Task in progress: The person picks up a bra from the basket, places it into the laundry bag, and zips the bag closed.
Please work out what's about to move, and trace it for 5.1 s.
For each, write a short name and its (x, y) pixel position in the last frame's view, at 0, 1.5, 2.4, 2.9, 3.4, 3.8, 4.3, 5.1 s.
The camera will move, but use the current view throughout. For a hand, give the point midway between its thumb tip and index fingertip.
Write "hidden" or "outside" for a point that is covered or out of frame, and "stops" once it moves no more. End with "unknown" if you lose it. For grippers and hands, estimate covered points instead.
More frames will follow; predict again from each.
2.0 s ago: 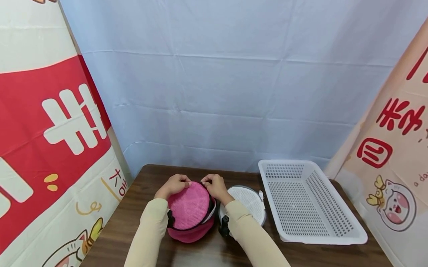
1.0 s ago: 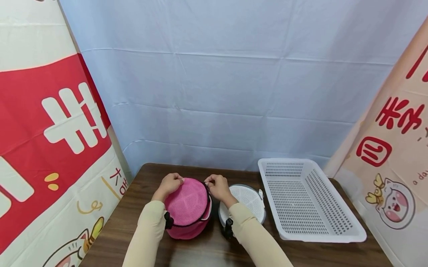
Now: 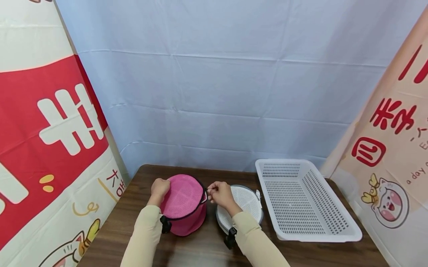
pink mesh laundry bag: (185, 202) (189, 204) (190, 211) (190, 212) (189, 213) (190, 212) (192, 211) (189, 205)
left hand: (174, 183) (202, 177) (199, 182) (198, 183) (195, 184) (191, 181) (189, 182) (176, 182)

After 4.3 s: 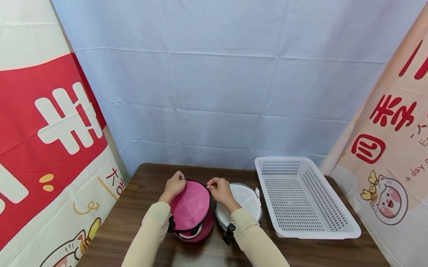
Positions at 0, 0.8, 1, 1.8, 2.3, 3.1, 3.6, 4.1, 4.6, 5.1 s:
left hand: (188, 180) (176, 180) (176, 180) (189, 176) (202, 178) (204, 183) (200, 182) (195, 179) (191, 177) (187, 178)

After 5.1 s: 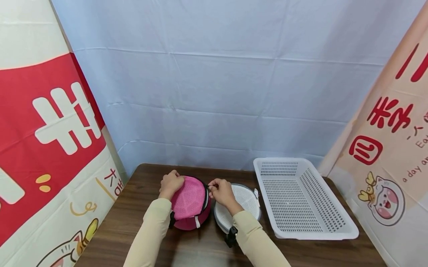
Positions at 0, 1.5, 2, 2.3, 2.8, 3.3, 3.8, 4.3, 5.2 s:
left hand: (186, 179) (204, 182) (203, 182) (201, 181) (197, 179) (193, 178) (187, 176) (183, 176) unknown

